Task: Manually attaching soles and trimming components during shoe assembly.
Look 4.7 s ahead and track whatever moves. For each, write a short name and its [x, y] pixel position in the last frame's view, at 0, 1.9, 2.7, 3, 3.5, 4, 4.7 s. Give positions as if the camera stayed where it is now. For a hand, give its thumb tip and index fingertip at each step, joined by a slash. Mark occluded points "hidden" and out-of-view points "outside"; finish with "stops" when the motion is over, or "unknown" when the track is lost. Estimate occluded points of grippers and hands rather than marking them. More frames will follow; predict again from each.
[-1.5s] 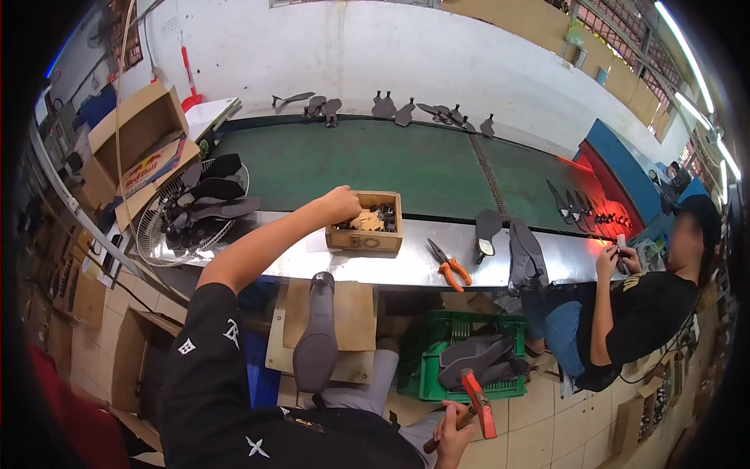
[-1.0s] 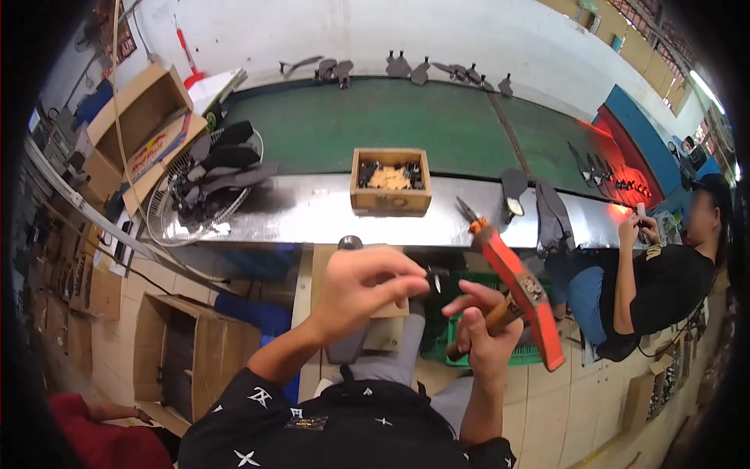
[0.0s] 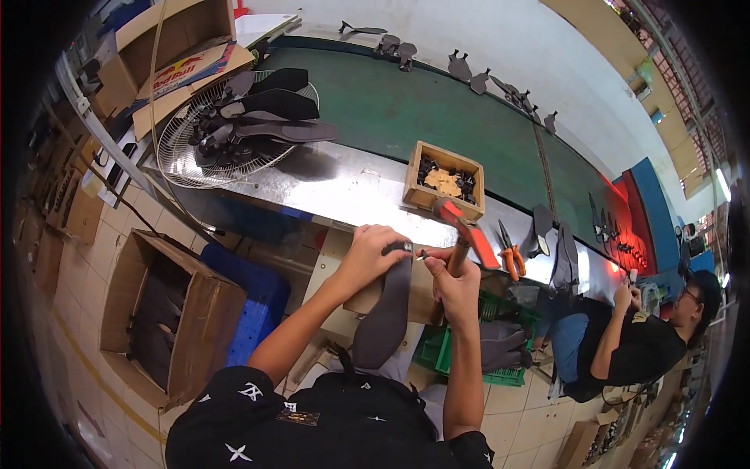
red-headed hammer with wooden handle: [464, 238] [575, 308] [401, 286] stops
dark grey heeled shoe sole: [388, 307] [393, 318] [389, 416] [376, 434] [364, 439] [385, 421] [451, 391]
small black heel tip with pin: [422, 253] [408, 258] [430, 379] [442, 414] [433, 421] [434, 386] hidden
left hand: [405, 256]/[405, 245] [404, 281]/[401, 226] [417, 396]/[417, 401] [411, 432]/[419, 436] [403, 434]/[395, 429] [409, 407]/[407, 403] [482, 348]/[489, 290]
right hand: [429, 259]/[428, 255] [473, 323]/[477, 301] [427, 394]/[413, 363] [437, 430]/[430, 398] [426, 437]/[427, 403] [451, 364]/[434, 336] [453, 405]/[454, 378]

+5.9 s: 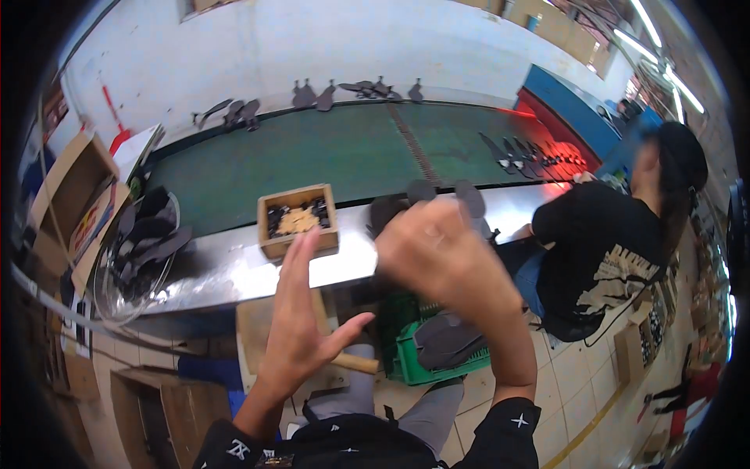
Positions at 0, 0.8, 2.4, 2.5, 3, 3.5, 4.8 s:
red-headed hammer with wooden handle: [352, 362] [482, 403] [420, 333] [409, 334] [388, 321] [328, 264] [317, 305]
dark grey heeled shoe sole: [389, 217] [317, 350] [280, 324] [280, 324] [280, 324] [307, 349] [312, 363]
small black heel tip with pin: hidden hidden [323, 359] [326, 361] [309, 372] [304, 299] [297, 304]
left hand: [354, 313]/[324, 252] [293, 258]/[286, 244] [307, 357]/[306, 349] [314, 363]/[308, 352] [299, 387]/[288, 360] [298, 305]/[291, 286] [296, 319]/[294, 297]
right hand: [414, 262]/[393, 244] [446, 404]/[444, 402] [328, 367]/[330, 345] [328, 369]/[332, 348] [321, 385]/[323, 368] [310, 308]/[309, 297] [325, 356]/[324, 324]

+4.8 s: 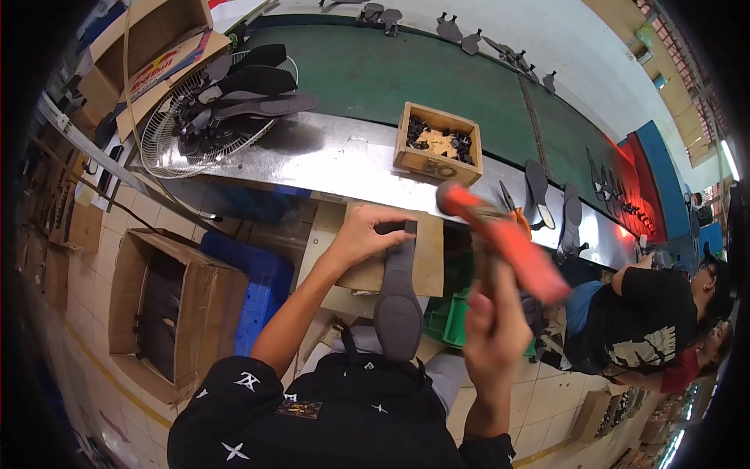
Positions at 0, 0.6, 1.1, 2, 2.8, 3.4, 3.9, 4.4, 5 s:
red-headed hammer with wooden handle: [498, 244] [496, 242] [391, 251] stops
dark grey heeled shoe sole: [398, 293] [399, 299] [389, 402] [366, 444] [401, 411] [488, 393] [485, 405] [462, 436] [434, 463]
small black heel tip with pin: [410, 226] [408, 240] [433, 355] [439, 427] [437, 373] [515, 350] [503, 365] [501, 399] [491, 459]
left hand: [404, 242]/[407, 217] [397, 253]/[399, 239] [420, 378]/[406, 380] [402, 440]/[396, 433] [420, 402]/[416, 385] [512, 365]/[505, 357] [503, 378]/[485, 380] [486, 410]/[481, 409] [452, 461]/[468, 456]
right hand: [473, 298]/[486, 265] [472, 296]/[477, 281] [430, 354]/[422, 314] [432, 444]/[434, 409] [444, 388]/[433, 354] [509, 355]/[521, 349] [500, 371]/[508, 360] [509, 403]/[502, 371] [493, 458]/[494, 437]

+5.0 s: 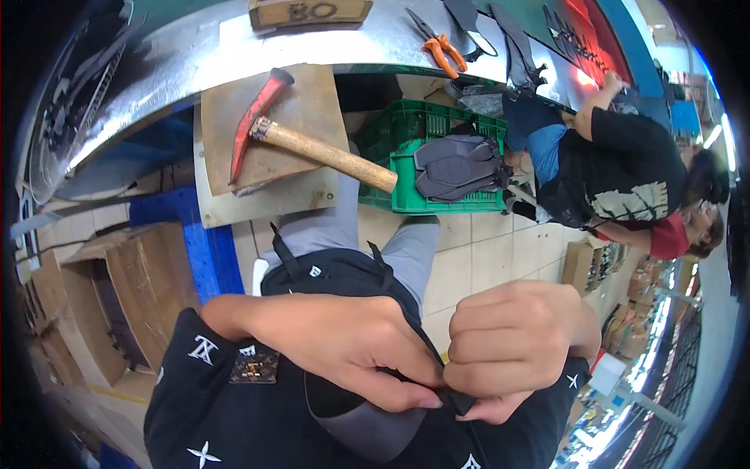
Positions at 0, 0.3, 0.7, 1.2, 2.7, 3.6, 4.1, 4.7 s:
red-headed hammer with wooden handle: [259, 125] [259, 125] [259, 125] [259, 125] [259, 125] [438, 224] [511, 171] [581, 138]
dark grey heeled shoe sole: [375, 420] [361, 418] [382, 345] [367, 281] hidden hidden hidden hidden
dark grey heeled shoe sole: [469, 26] [469, 26] [469, 26] [469, 26] outside [308, 148] stops
small black heel tip with pin: [459, 402] [452, 390] [424, 248] hidden hidden hidden hidden hidden
small black heel tip with pin: hidden hidden hidden hidden hidden hidden outside [379, 203]
left hand: [405, 407]/[428, 393] [396, 403]/[402, 396] [403, 287]/[405, 281] [376, 223]/[379, 199] unknown
right hand: [459, 404]/[456, 370] [444, 396]/[445, 364] [486, 310]/[420, 257] [393, 283]/[376, 263] [337, 157]/[357, 112] [409, 240]/[402, 243] [461, 172]/[448, 169] [400, 223]/[392, 166]

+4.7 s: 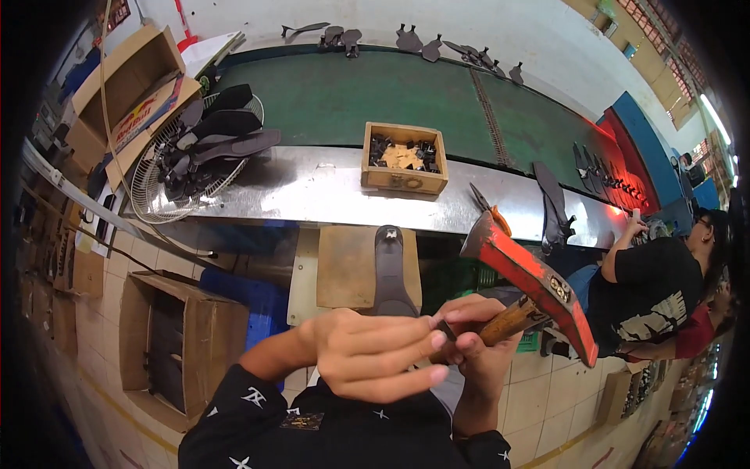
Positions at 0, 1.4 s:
red-headed hammer with wooden handle: [533, 299] [420, 212]
dark grey heeled shoe sole: [391, 281] [395, 296]
small black heel tip with pin: [446, 329] [397, 231]
left hand: [417, 357]/[434, 354] [398, 247]/[395, 229]
right hand: [454, 339]/[453, 314] [408, 239]/[410, 227]

